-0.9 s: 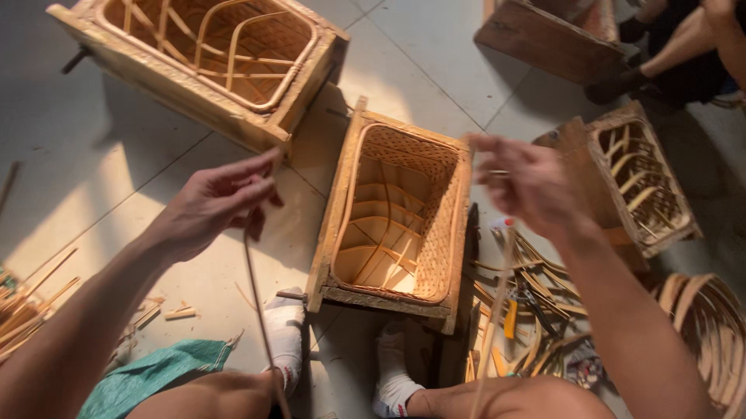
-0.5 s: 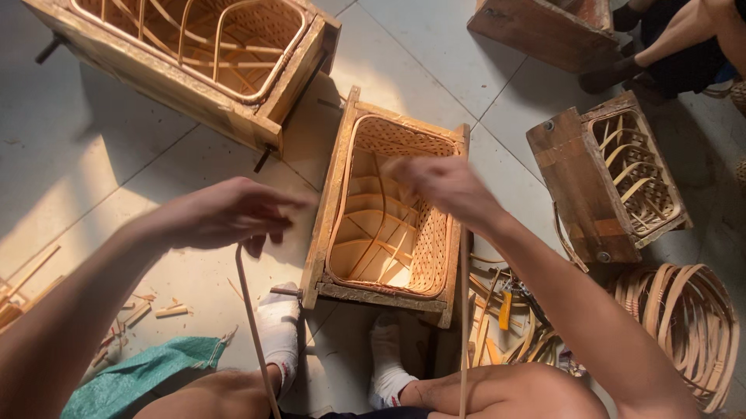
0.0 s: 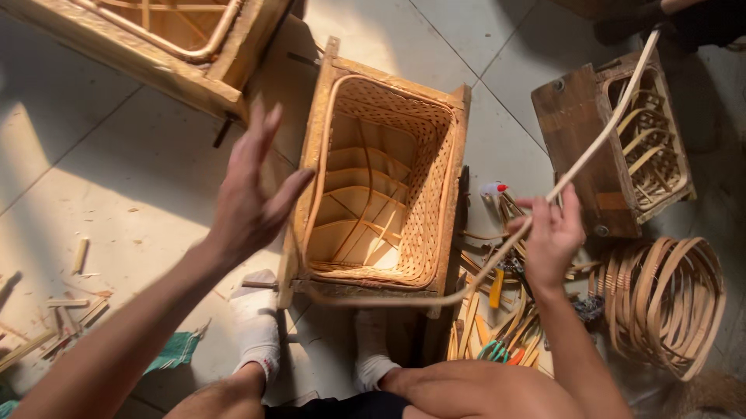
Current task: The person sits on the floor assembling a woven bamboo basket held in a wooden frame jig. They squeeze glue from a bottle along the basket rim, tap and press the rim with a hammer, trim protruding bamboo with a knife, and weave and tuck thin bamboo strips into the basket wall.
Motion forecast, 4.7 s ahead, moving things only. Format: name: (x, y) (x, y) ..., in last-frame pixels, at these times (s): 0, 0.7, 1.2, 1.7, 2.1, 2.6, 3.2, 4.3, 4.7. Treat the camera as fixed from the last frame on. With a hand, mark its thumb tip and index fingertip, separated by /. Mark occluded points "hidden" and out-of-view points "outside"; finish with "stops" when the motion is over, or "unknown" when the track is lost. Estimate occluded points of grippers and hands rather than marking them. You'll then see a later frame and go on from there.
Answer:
long bent rattan rim strip: (385, 301) (366, 287) (368, 289) (361, 292) (361, 301) (368, 290) (368, 296) (352, 305) (348, 305)
left hand: (307, 180)/(254, 109) (313, 170)/(323, 118) (337, 280)/(307, 285) (391, 302)/(385, 301) (401, 316)/(398, 313) (406, 130)/(431, 118) (388, 129)/(385, 131) (420, 141)/(415, 94) (424, 137)/(410, 107)
right hand: (534, 198)/(562, 172) (423, 189)/(436, 160) (433, 191)/(448, 163) (432, 200)/(449, 172) (428, 202)/(445, 175) (431, 202)/(448, 173) (422, 204)/(458, 179) (428, 154)/(437, 153) (427, 147)/(436, 142)

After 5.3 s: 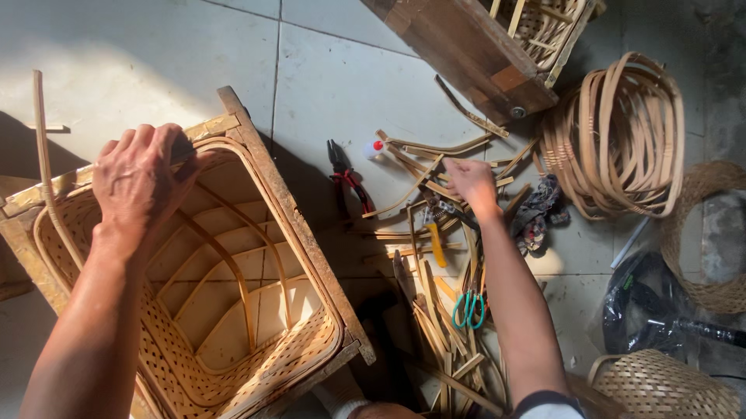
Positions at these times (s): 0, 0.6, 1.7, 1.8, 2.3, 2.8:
long bent rattan rim strip: (280, 385) (282, 382) (283, 369) (283, 369) (288, 369) (287, 363)
short flat bamboo strip: (411, 191) (508, 198) (295, 238) (294, 237) (299, 234) (288, 234)
left hand: (211, 159)/(174, 138) (226, 143)/(188, 127) (229, 143)/(196, 129) (226, 142)/(197, 125) (232, 137)/(199, 119) (217, 135)/(196, 113)
right hand: (446, 161)/(449, 175) (565, 97)/(553, 91) (240, 167)/(239, 141) (237, 170)/(237, 144) (247, 172)/(245, 146) (259, 189)/(266, 153)

